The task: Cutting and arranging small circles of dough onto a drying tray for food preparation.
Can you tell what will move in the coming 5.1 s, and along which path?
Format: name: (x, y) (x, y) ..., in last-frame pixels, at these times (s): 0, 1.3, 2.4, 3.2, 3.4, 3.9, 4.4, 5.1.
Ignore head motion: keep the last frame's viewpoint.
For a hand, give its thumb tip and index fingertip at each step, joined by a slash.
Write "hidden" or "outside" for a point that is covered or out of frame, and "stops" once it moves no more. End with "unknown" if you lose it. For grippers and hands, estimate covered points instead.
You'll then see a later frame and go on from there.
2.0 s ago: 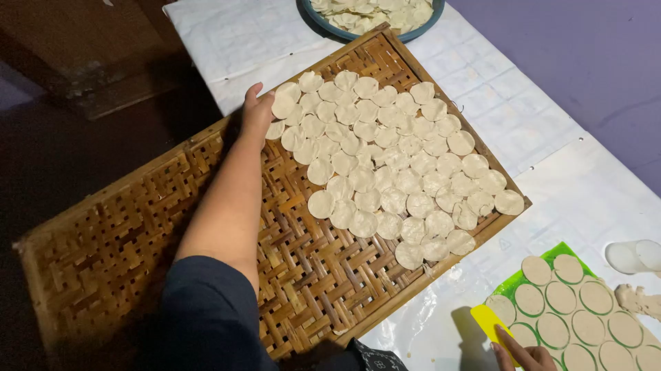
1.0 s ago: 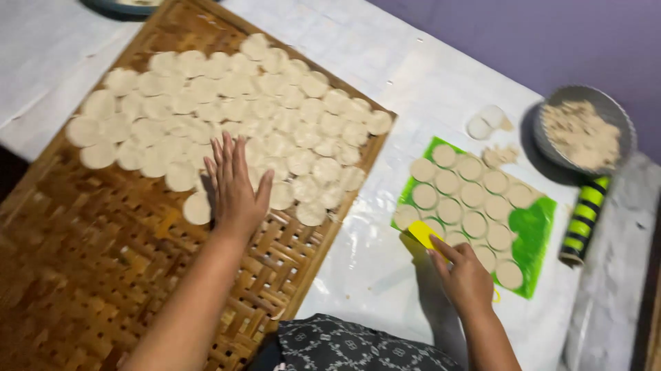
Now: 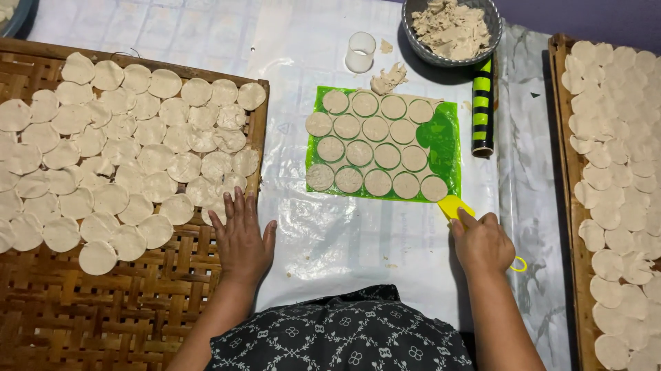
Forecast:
yellow plastic spatula: (453, 207) (320, 211) (360, 197) (352, 182) (399, 181) (446, 187) (448, 166) (439, 129)
small dough circle: (434, 188) (305, 207) (50, 84) (17, 94) stops
left hand: (274, 222)/(247, 194) (257, 188)/(280, 179) (25, 91)/outside (117, 105)/(61, 70) (230, 184)/(200, 149) (268, 225)/(249, 193) (267, 220)/(250, 191) (269, 220)/(254, 191)
right hand: (455, 225)/(462, 213) (334, 229)/(329, 213) (373, 208)/(372, 195) (364, 202)/(364, 186) (404, 201)/(407, 187) (451, 206)/(456, 192) (449, 182)/(456, 172) (440, 146)/(444, 136)

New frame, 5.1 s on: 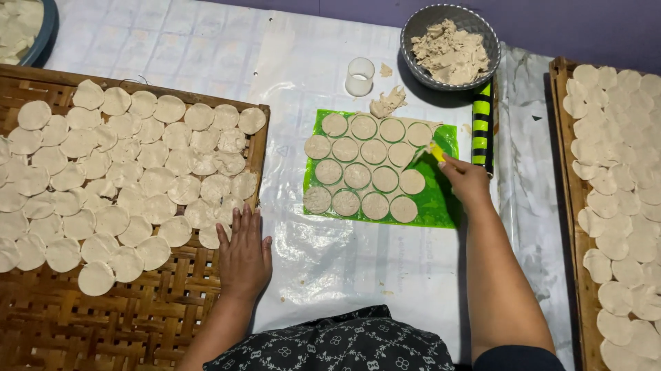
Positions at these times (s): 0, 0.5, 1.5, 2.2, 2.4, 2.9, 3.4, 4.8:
yellow plastic spatula: (436, 151) (440, 122) (379, 109) (418, 91) (446, 134) (430, 154) (419, 126) hidden
small dough circle: (418, 134) (418, 134) (418, 134) (418, 134) (418, 134) (418, 134) (407, 119) outside
left hand: (268, 239)/(253, 210) (268, 238)/(255, 209) (268, 236)/(255, 209) (266, 236)/(253, 209) (267, 235)/(255, 209) (266, 238)/(254, 211) (256, 228)/(250, 203) outside
right hand: (437, 168)/(441, 159) (442, 138)/(448, 126) (394, 120)/(387, 109) (428, 109)/(433, 101) (455, 149)/(456, 138) (444, 162)/(439, 159) (436, 145)/(431, 130) unknown

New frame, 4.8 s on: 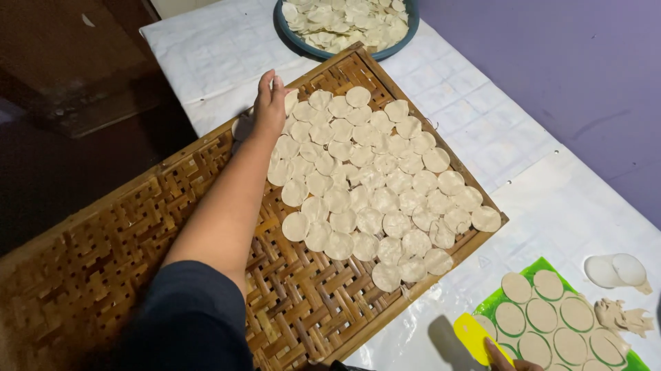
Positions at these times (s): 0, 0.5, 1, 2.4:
left hand: (278, 79)/(275, 69) (290, 63)/(284, 58) (317, 94)/(306, 77) (421, 343)/(425, 301)

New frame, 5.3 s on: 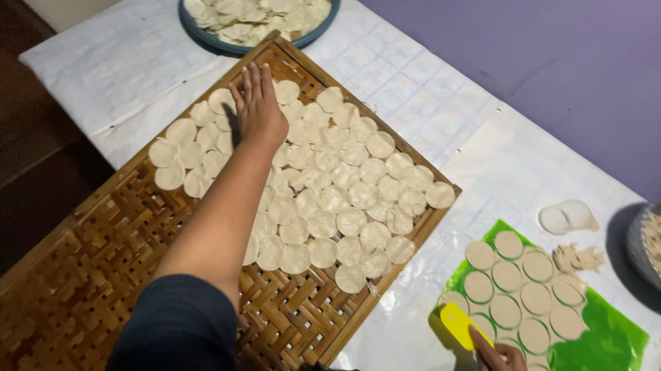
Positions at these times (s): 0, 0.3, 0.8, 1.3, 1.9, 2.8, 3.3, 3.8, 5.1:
yellow plastic spatula: (456, 323) (478, 339) outside outside outside (453, 334) (458, 342) (462, 349) (603, 337)
small dough circle: outside outside outside outside outside (344, 190) (316, 98) (318, 107) (302, 109)
left hand: (270, 111)/(264, 68) (386, 254)/(386, 216) (402, 316)/(403, 278) (401, 314)/(400, 277) (427, 325)/(426, 291) (325, 185)/(330, 165) (296, 66)/(295, 63) (316, 86)/(301, 72) (398, 332)/(388, 290)
right hand: (481, 351)/(473, 330) outside/(495, 351) outside outside outside (479, 369)/(472, 344) unknown

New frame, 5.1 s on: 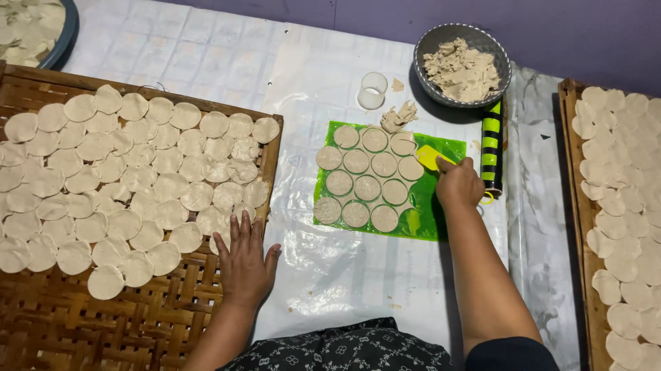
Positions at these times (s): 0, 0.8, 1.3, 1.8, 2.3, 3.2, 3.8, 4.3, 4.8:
yellow plastic spatula: (430, 158) (416, 126) (400, 111) (427, 127) (438, 191) (377, 202) (416, 219) (418, 219) (425, 178)
clump of dough scraps: (398, 117) (398, 117) (385, 104) (398, 109) stops
right hand: (443, 169)/(438, 162) (430, 134)/(422, 127) (417, 121)/(414, 117) (437, 133)/(448, 145) (452, 208)/(451, 196) (399, 220)/(392, 206) (428, 242)/(427, 230) (431, 240)/(430, 227) (439, 198)/(438, 186)

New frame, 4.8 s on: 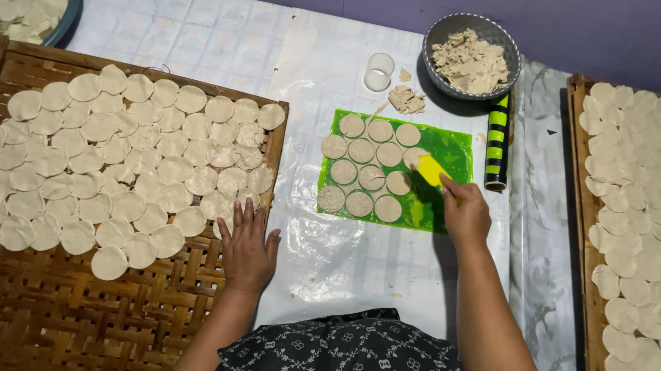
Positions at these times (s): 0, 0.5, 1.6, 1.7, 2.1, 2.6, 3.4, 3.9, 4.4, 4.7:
yellow plastic spatula: (430, 170) (416, 88) (431, 173) (427, 176) (428, 154) (333, 199) (326, 194) (340, 204) (353, 213) (365, 179)
small dough circle: (414, 158) (414, 158) (414, 158) (414, 158) (412, 147) (309, 199) (15, 102) (29, 45) (16, 28) (16, 28)
left hand: (278, 229)/(260, 205) (277, 230)/(260, 207) (274, 229)/(256, 204) (274, 229)/(256, 204) (276, 215)/(271, 195) (258, 178)/(295, 177) outside/(10, 72) outside/(24, 27) (43, 31)/(28, 28) (160, 113)/(148, 89)
right hand: (443, 190)/(442, 178) (430, 107)/(428, 91) (435, 193)/(439, 182) (432, 193)/(436, 183) (431, 177)/(434, 164) (353, 218)/(343, 198) (346, 215)/(339, 198) unknown

